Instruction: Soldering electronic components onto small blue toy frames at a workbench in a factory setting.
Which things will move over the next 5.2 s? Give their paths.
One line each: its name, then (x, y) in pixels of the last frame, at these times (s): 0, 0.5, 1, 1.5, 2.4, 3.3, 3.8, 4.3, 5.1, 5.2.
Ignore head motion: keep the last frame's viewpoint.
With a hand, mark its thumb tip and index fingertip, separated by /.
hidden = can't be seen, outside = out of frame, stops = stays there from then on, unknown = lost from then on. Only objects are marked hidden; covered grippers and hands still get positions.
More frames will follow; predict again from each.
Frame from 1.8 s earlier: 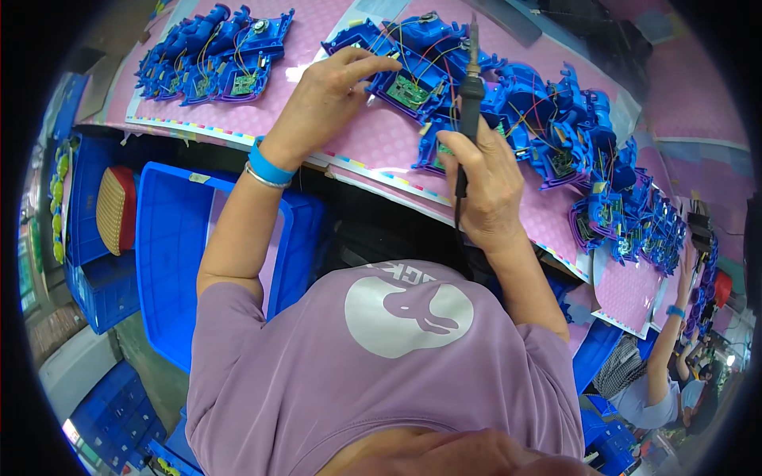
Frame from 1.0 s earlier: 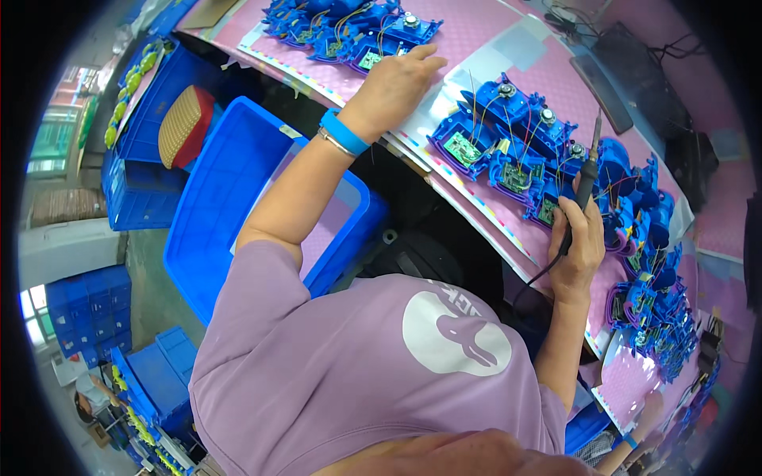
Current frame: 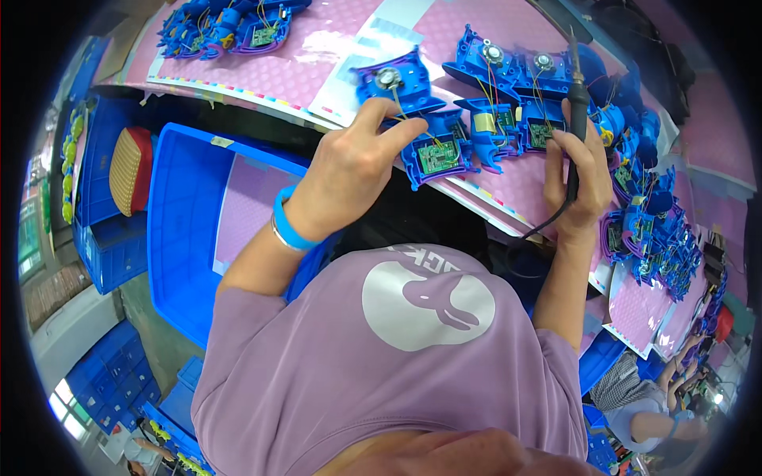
black soldering iron: (577, 107) (493, 94) (544, 111) (569, 116) (467, 96) (522, 126) (476, 155) (478, 153) (473, 149) (472, 149)
blue toy frame with circuit board: (417, 121) (422, 123) (449, 127) (455, 123) (437, 134) stops
thin silver solder wire: hidden hidden hidden hidden (422, 165) (393, 147) (394, 99) (400, 98) stops
left hand: (390, 141)/(419, 123) (393, 141)/(428, 119) (402, 150)/(407, 114) (423, 146)/(424, 120) (433, 181)/(426, 98) (392, 146)/(397, 133) (386, 108)/(381, 101) (399, 110)/(387, 106) stops
right hand: (552, 138)/(560, 129) (476, 143)/(478, 124) (513, 141)/(521, 124) (541, 143)/(538, 129) (432, 158)/(456, 138) (508, 186)/(519, 167) (493, 213)/(486, 185) (496, 201)/(489, 175) (488, 195)/(483, 173) (488, 196)/(482, 174)

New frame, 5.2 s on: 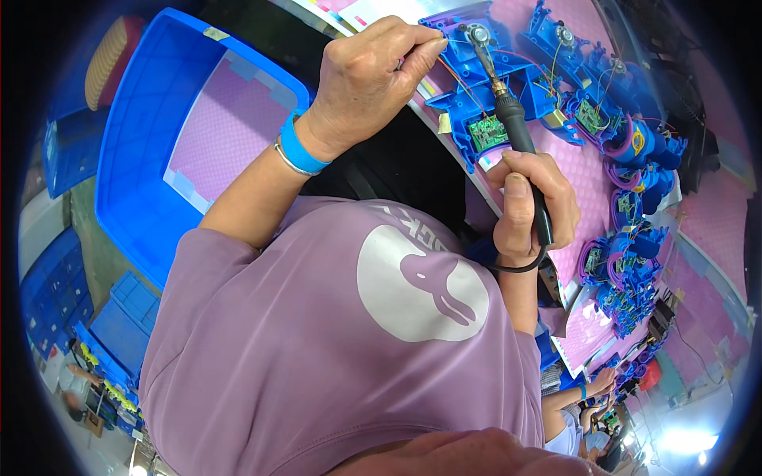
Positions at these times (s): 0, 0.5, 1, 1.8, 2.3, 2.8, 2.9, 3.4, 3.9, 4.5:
black soldering iron: (513, 121) (508, 108) (501, 104) (503, 105) (506, 103) (508, 105) (509, 105) (510, 109) (516, 121) (521, 123)
thin silver solder wire: (452, 40) (445, 38) (435, 35) (407, 91) (418, 83) (420, 80) (419, 79) (419, 78) (420, 101) (440, 101)
right hand: (512, 175)/(512, 150) (516, 166)/(513, 140) (512, 159)/(510, 132) (514, 156)/(510, 130) (516, 158)/(515, 132) (511, 157)/(510, 134) (515, 157)/(514, 135) (516, 168)/(518, 139) (523, 182)/(526, 153) (526, 174)/(527, 155)

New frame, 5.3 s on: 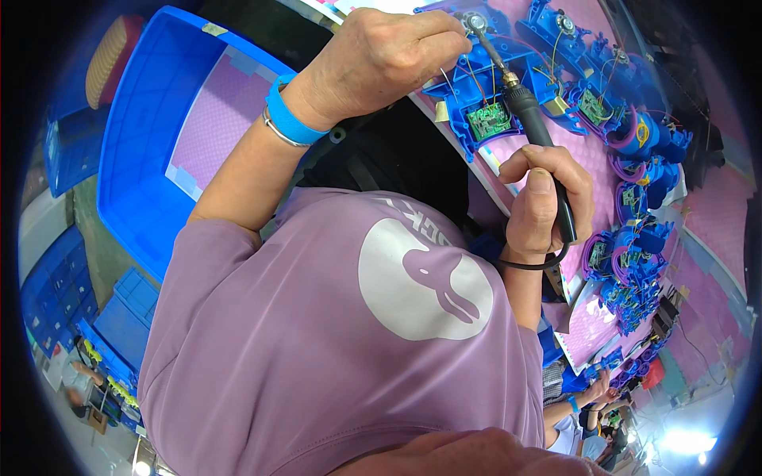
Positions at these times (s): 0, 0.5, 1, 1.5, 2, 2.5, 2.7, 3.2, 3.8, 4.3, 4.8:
black soldering iron: (525, 111) (526, 114) (608, 121) (614, 116) (605, 126) (590, 118) (559, 118) (582, 140) (540, 134) (538, 127) (537, 123)
blue toy frame with circuit board: (483, 79) (483, 79) (483, 76) (445, 10) outside outside outside outside hidden hidden hidden
blue toy frame with circuit board: (555, 63) (555, 63) (555, 63) (555, 63) (555, 63) (541, 74) (519, 86) (506, 90) stops
thin silver solder wire: (446, 79) (446, 79) (419, 86) hidden hidden hidden (479, 91) (482, 28) (486, 38) stops
left hand: (457, 46)/(464, 40) (458, 50)/(463, 44) (426, 98)/(451, 78) outside unknown
right hand: (534, 173)/(532, 145) (533, 178)/(533, 149) (560, 146)/(583, 127) (556, 126)/(588, 113) (551, 144)/(575, 133) (526, 139)/(555, 130) (500, 150)/(533, 141) (511, 170)/(552, 160) (531, 187)/(537, 162) (535, 176)/(539, 152) (536, 169)/(540, 145)

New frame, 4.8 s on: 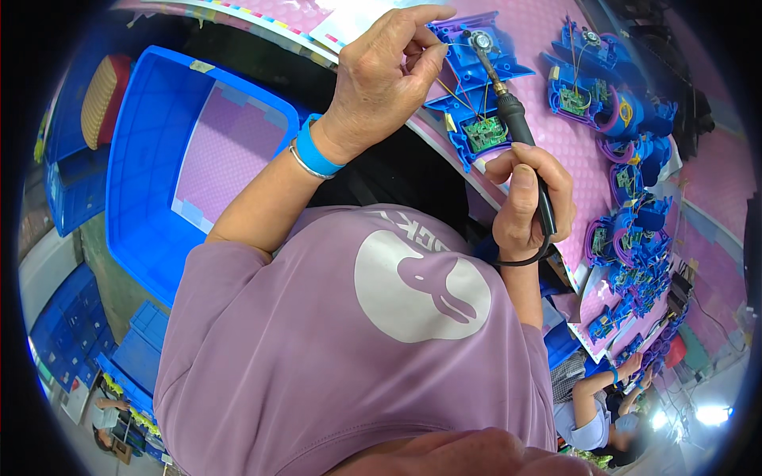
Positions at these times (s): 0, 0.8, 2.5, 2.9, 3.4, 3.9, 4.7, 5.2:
black soldering iron: (514, 119) (511, 104) (514, 104) (513, 103) (513, 102) (517, 105) (528, 116) (531, 116)
thin silver solder wire: (456, 44) (440, 38) (425, 80) (437, 70) (437, 65) (434, 68) (453, 91) (457, 87)
left hand: (436, 46)/(451, 7) (421, 38)/outside (445, 55)/(446, 49) (442, 57)/(442, 49) (440, 56)/(440, 48) (434, 62)/(444, 47) (464, 67)/(474, 59) (464, 61)/(471, 55)
right hand: (520, 165)/(521, 140) (531, 153)/(525, 125) (532, 151)/(530, 128) (531, 149)/(528, 126) (531, 149)/(529, 126) (535, 154)/(533, 130) (548, 169)/(542, 138) (549, 171)/(544, 139)

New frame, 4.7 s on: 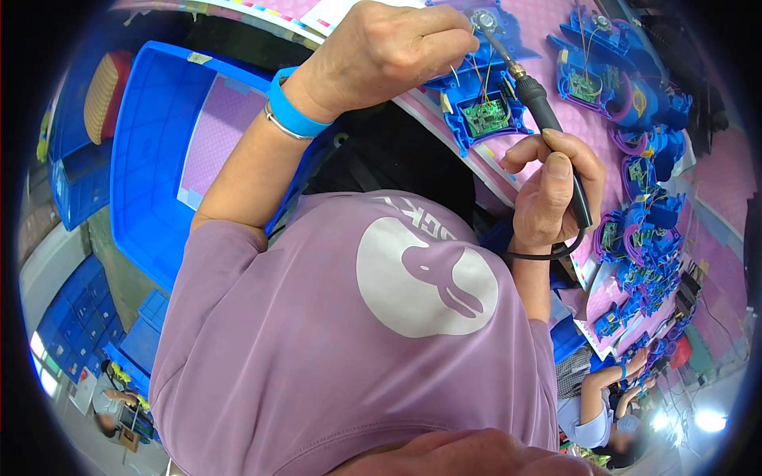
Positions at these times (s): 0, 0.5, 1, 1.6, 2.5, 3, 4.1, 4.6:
black soldering iron: (536, 101) (539, 101) (542, 102) (569, 121) (582, 143) (633, 151) (580, 124) (559, 128)
blue toy frame with circuit board: (483, 75) (483, 75) (483, 75) (488, 75) outside outside outside hidden
blue toy frame with circuit board: (589, 61) (589, 61) (589, 61) (589, 61) (589, 61) (589, 61) (500, 93) (500, 95)
thin silver solder wire: (455, 74) (460, 70) (457, 67) hidden hidden hidden (459, 66) (484, 38)
left hand: (467, 49)/(477, 41) (467, 43)/(473, 37) (462, 46)/(466, 40) (424, 91)/(461, 76) outside (527, 80)/(557, 92) (448, 106)/(474, 69) (464, 41)/(478, 1)
right hand: (556, 159)/(551, 125) (557, 160)/(552, 126) (562, 164)/(558, 130) (585, 183)/(580, 145) (588, 195)/(587, 166) (635, 206)/(635, 174) (524, 141)/(548, 123) (542, 186)/(548, 160)

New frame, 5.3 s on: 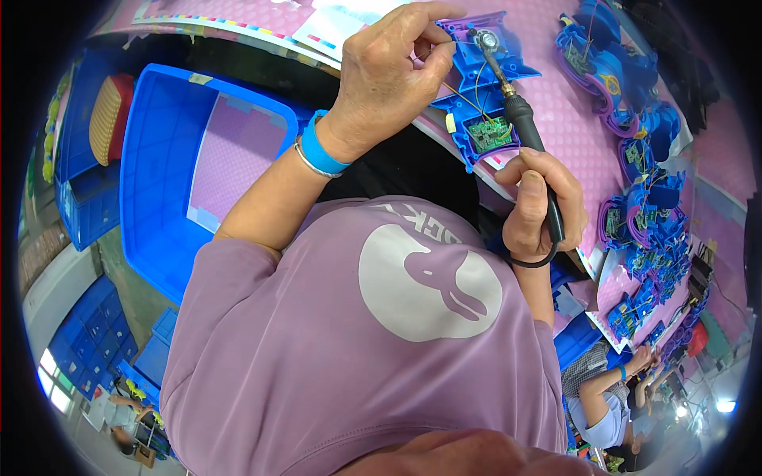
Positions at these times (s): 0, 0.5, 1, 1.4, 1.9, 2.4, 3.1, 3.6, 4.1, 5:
black soldering iron: (522, 120) (527, 119) (514, 107) (512, 105) (510, 101) (515, 101) (514, 101) (513, 100) (518, 102) (542, 117)
thin silver solder wire: (463, 42) (463, 42) (450, 36) (452, 37) (428, 67) (403, 101) (429, 84) (427, 76) (428, 73) hidden
left hand: (445, 43)/(457, 10) (447, 44)/(457, 8) (429, 36)/outside (439, 39)/(441, 29) (425, 27)/(405, 28) (423, 62)/(433, 58) (448, 51)/(447, 45) (444, 53)/(441, 48) (443, 53)/(441, 48) (460, 70)/(469, 64)
right hand: (529, 171)/(528, 145) (532, 172)/(531, 148) (529, 153)/(524, 128) unknown

